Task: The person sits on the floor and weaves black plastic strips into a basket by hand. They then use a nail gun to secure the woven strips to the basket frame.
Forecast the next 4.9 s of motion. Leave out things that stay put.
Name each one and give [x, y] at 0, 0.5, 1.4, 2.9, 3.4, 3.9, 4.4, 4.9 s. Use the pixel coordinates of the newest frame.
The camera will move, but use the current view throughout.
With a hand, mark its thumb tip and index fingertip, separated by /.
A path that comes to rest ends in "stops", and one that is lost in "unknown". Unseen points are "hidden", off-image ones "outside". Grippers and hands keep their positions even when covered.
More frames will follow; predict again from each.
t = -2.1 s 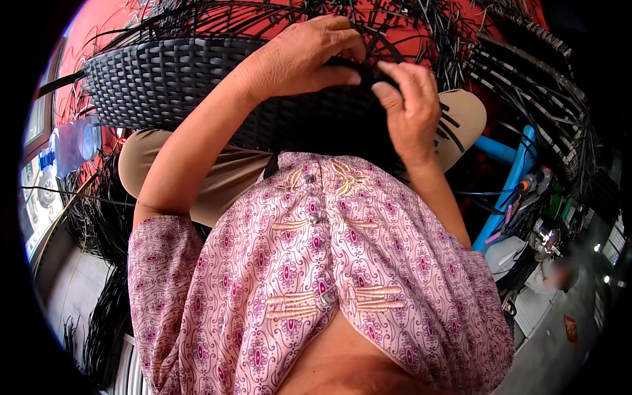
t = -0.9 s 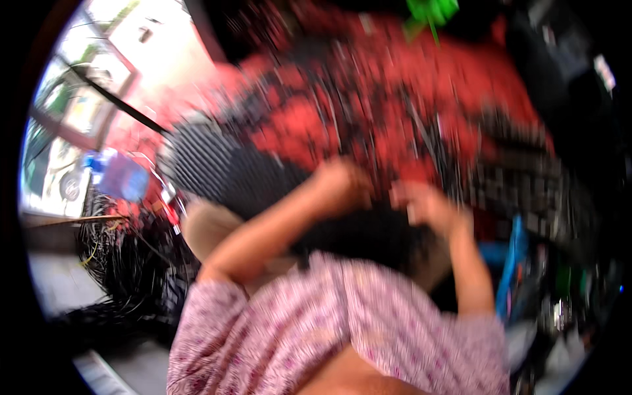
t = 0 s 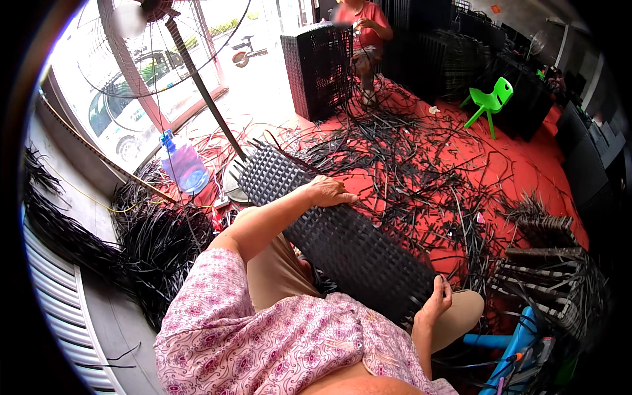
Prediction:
black woven rattan basket panel: [331, 237] [386, 241] [397, 254] [388, 260] [388, 252] [385, 251] [381, 249] [380, 253]
left hand: [356, 199]/[338, 199] [420, 215]/[415, 206] [431, 240]/[435, 226] [426, 244]/[438, 234] [411, 231]/[418, 216] [417, 230]/[417, 224] [407, 233]/[414, 221] [408, 233]/[418, 221]
right hand: [440, 277]/[440, 275] [503, 251]/[504, 250] [442, 243]/[450, 232] [449, 242]/[448, 241] [423, 234]/[432, 226] [412, 238]/[429, 229] [409, 238]/[423, 222] [410, 240]/[424, 227]

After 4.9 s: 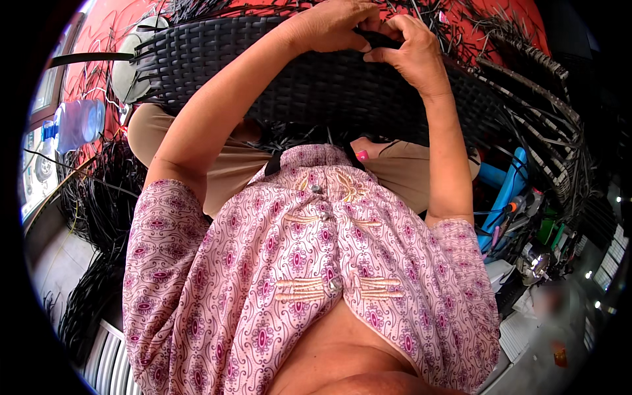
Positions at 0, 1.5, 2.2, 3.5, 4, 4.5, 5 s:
black woven rattan basket panel: [324, 84] [350, 103] [345, 104] [342, 104] [342, 106] [333, 102] [339, 100]
left hand: [363, 46]/[377, 26] [304, 75]/[280, 63] [357, 65]/[351, 48] [337, 75]/[337, 53] [341, 69]/[342, 55] [302, 66]/[303, 43] [302, 70]/[299, 51]
right hand: [368, 56]/[388, 35] [408, 78]/[420, 56] [372, 72]/[385, 53] [357, 76]/[367, 60] [360, 65]/[359, 57] [328, 69]/[344, 41] [314, 76]/[335, 49]

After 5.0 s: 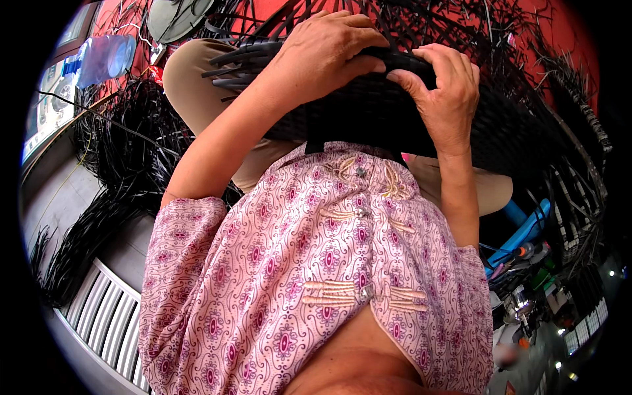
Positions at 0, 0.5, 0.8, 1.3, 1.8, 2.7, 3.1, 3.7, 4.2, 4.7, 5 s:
black woven rattan basket panel: [410, 111] [407, 110] [401, 107] [387, 105] [372, 93] [368, 95] [365, 101] [349, 100] [377, 85] [399, 97] [408, 102]
left hand: [381, 65]/[382, 42] [371, 67]/[388, 33] [319, 53]/[321, 27] [313, 47]/[320, 30] [271, 25]/[252, 42] [263, 56]/[248, 58] [269, 70]/[251, 80] [264, 79]/[245, 82] [250, 59]/[247, 55] [357, 56]/[357, 36] [373, 61]/[377, 38]
right hand: [390, 75]/[420, 53] [391, 75]/[411, 47] [362, 67]/[375, 42] [366, 66]/[375, 42] [324, 58]/[340, 32] [324, 57]/[344, 40] [324, 59]/[342, 42] [331, 69]/[340, 61] [378, 58]/[384, 36] [398, 65]/[411, 45] [392, 66]/[403, 43]

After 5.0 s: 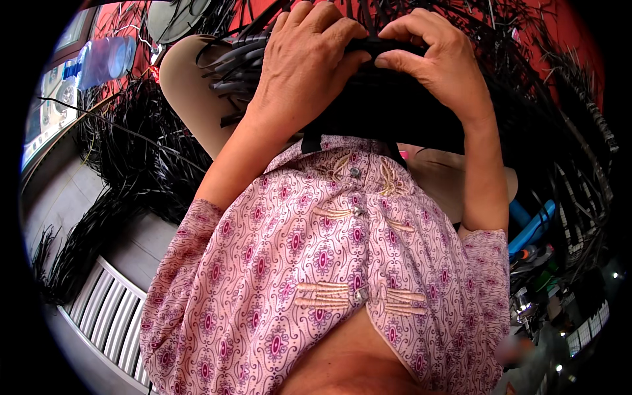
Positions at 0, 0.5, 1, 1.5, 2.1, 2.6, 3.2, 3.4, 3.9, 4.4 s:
black woven rattan basket panel: [400, 99] [401, 103] [394, 106] [392, 106] [404, 101] [417, 105] [417, 112] [428, 108] [442, 110] [436, 114]
left hand: [362, 56]/[364, 33] [367, 61]/[367, 37] [363, 67]/[384, 49] [368, 70]/[389, 53] [364, 71]/[372, 49] [420, 72]/[419, 47] [417, 83]/[422, 61] [422, 79]/[423, 55] [460, 84]/[459, 61] [451, 88]/[446, 59]
right hand: [383, 61]/[394, 36] [386, 63]/[396, 42] [381, 64]/[394, 43] [376, 67]/[391, 48] [436, 81]/[454, 57] [440, 75]/[456, 61] [432, 80]/[452, 73] [457, 89]/[475, 70] [478, 91]/[495, 81] [467, 91]/[480, 77]

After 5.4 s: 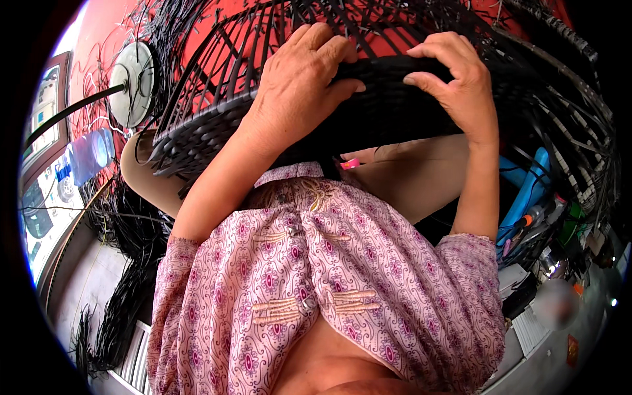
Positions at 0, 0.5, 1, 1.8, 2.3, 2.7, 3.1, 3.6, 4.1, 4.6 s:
black woven rattan basket panel: [360, 109] [359, 112] [374, 111] [359, 107] [321, 113] [276, 127] [269, 123] [272, 122] [267, 124] [294, 112]
left hand: [356, 84]/[347, 57] [361, 82]/[348, 56] [359, 90]/[356, 65] [339, 87]/[321, 31] [346, 96]/[352, 58] [203, 111]/[189, 98] [161, 112]/[159, 105] [170, 123]/[169, 115] [170, 133]/[165, 116] [140, 137]/[130, 134]
right hand: [408, 76]/[416, 52] [385, 79]/[397, 61] [381, 83]/[396, 71] [426, 51]/[438, 41] [388, 57]/[392, 47] [327, 43]/[329, 31] outside/[355, 6] [332, 9]/[360, 16] [349, 13]/[373, 14] outside/[349, 0]

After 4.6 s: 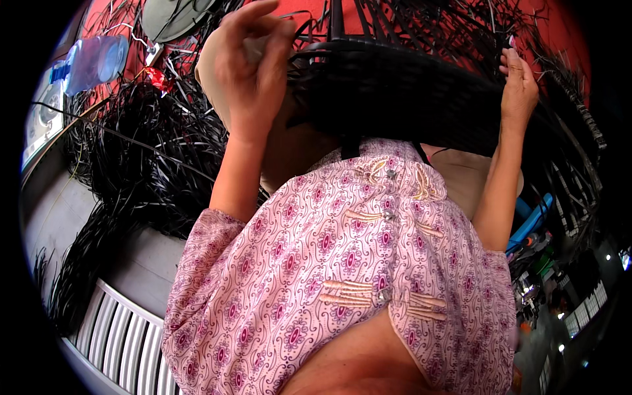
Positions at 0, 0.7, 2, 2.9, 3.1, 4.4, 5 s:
black woven rattan basket panel: [415, 99] [440, 111] [457, 111] [464, 106] [463, 97] [423, 99] [408, 96]
left hand: [295, 24]/[282, 12] [325, 56]/[321, 32] [292, 45]/[283, 34] [516, 96]/[511, 79] [519, 91]/[510, 74] [423, 21]/[398, 5] [440, 1]/outside
right hand: [509, 51]/[505, 51] [451, 27]/[457, 39] [508, 73]/[533, 64] [563, 140]/[558, 149] [566, 135]/[555, 134] [503, 162]/[501, 150] [533, 113]/[526, 103]

